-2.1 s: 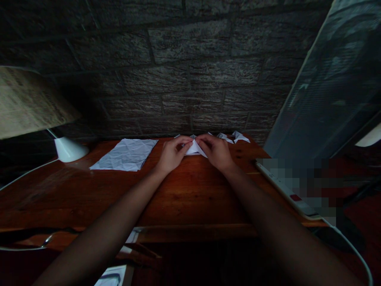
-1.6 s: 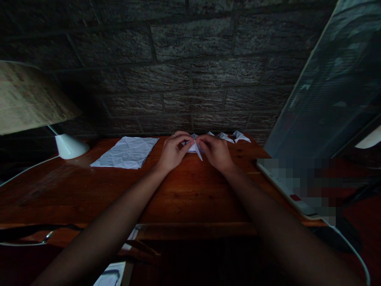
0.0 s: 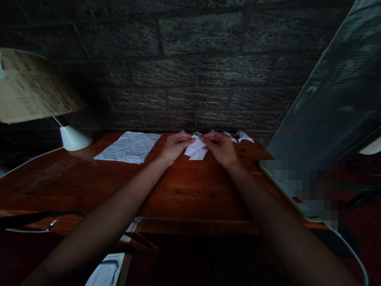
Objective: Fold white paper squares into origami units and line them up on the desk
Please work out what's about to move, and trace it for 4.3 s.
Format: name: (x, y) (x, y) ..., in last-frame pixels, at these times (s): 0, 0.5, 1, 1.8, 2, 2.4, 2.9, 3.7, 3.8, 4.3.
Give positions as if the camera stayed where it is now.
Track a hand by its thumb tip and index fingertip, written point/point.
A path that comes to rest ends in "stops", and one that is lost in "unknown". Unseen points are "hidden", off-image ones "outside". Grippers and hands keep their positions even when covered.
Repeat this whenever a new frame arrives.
white folded origami paper: (196, 149) (198, 147) (198, 145) (201, 145) (202, 145) (202, 145) (190, 140) (190, 141) (192, 144) (195, 141)
left hand: (196, 140)/(193, 138) (195, 140)/(190, 137) (196, 140)/(190, 136) (203, 143)/(201, 139) (203, 143)/(202, 142) (202, 143)/(200, 142) (189, 132)/(183, 127) (190, 129)/(191, 137) (194, 132)/(192, 141) (191, 128)/(191, 137)
right hand: (200, 136)/(202, 138) (203, 134)/(205, 138) (203, 133)/(204, 135) (205, 131)/(206, 133) (206, 132)/(206, 133) (206, 132)/(206, 135) (195, 142)/(197, 145) (191, 149)/(195, 151) (193, 148)/(196, 144) (199, 138)/(201, 134)

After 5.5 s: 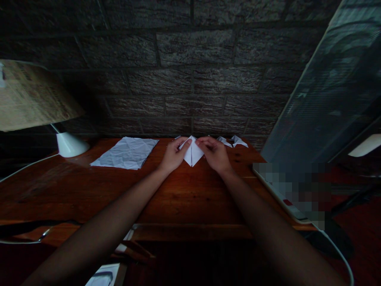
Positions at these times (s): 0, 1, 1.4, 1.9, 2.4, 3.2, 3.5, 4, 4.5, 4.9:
white folded origami paper: (192, 152) (192, 160) stops
left hand: (193, 141)/(194, 143) (196, 154)/(197, 146) (197, 154)/(198, 145) (198, 155)/(200, 148) (198, 155)/(200, 148) (198, 153)/(199, 147) stops
right hand: (197, 141)/(196, 142) (199, 148)/(196, 149) (200, 146)/(198, 149) (200, 148)/(198, 149) (201, 149)/(198, 151) (199, 148)/(199, 151) (200, 150)/(198, 150) stops

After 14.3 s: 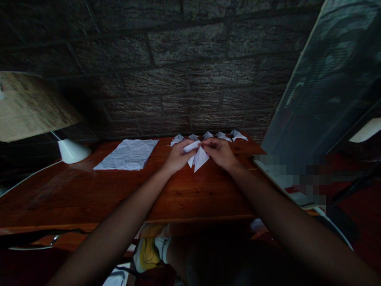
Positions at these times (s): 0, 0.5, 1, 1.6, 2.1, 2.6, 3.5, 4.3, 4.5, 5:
left hand: (198, 149)/(199, 145) (200, 152)/(200, 144) (199, 151)/(199, 145) (199, 150)/(199, 144) (195, 144)/(194, 141) (198, 143)/(196, 143) (194, 140)/(194, 139) (197, 145)/(198, 142) (198, 145)/(198, 143) (200, 147)/(199, 144)

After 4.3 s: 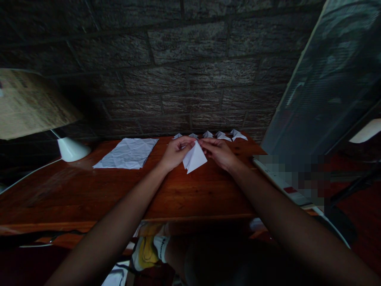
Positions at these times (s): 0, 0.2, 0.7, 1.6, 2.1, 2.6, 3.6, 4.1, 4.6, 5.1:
white folded origami paper: (195, 157) (195, 158) (197, 158) (195, 157) (194, 158) (192, 157) (193, 155) (192, 151) stops
right hand: (198, 142)/(197, 144) (199, 143)/(197, 145) (198, 143)/(197, 144) (198, 145)/(196, 147) (198, 147)/(196, 150) (195, 150)/(198, 154) (196, 147)/(196, 151) (196, 146)/(197, 147) (196, 141)/(197, 143) (196, 141)/(197, 141)

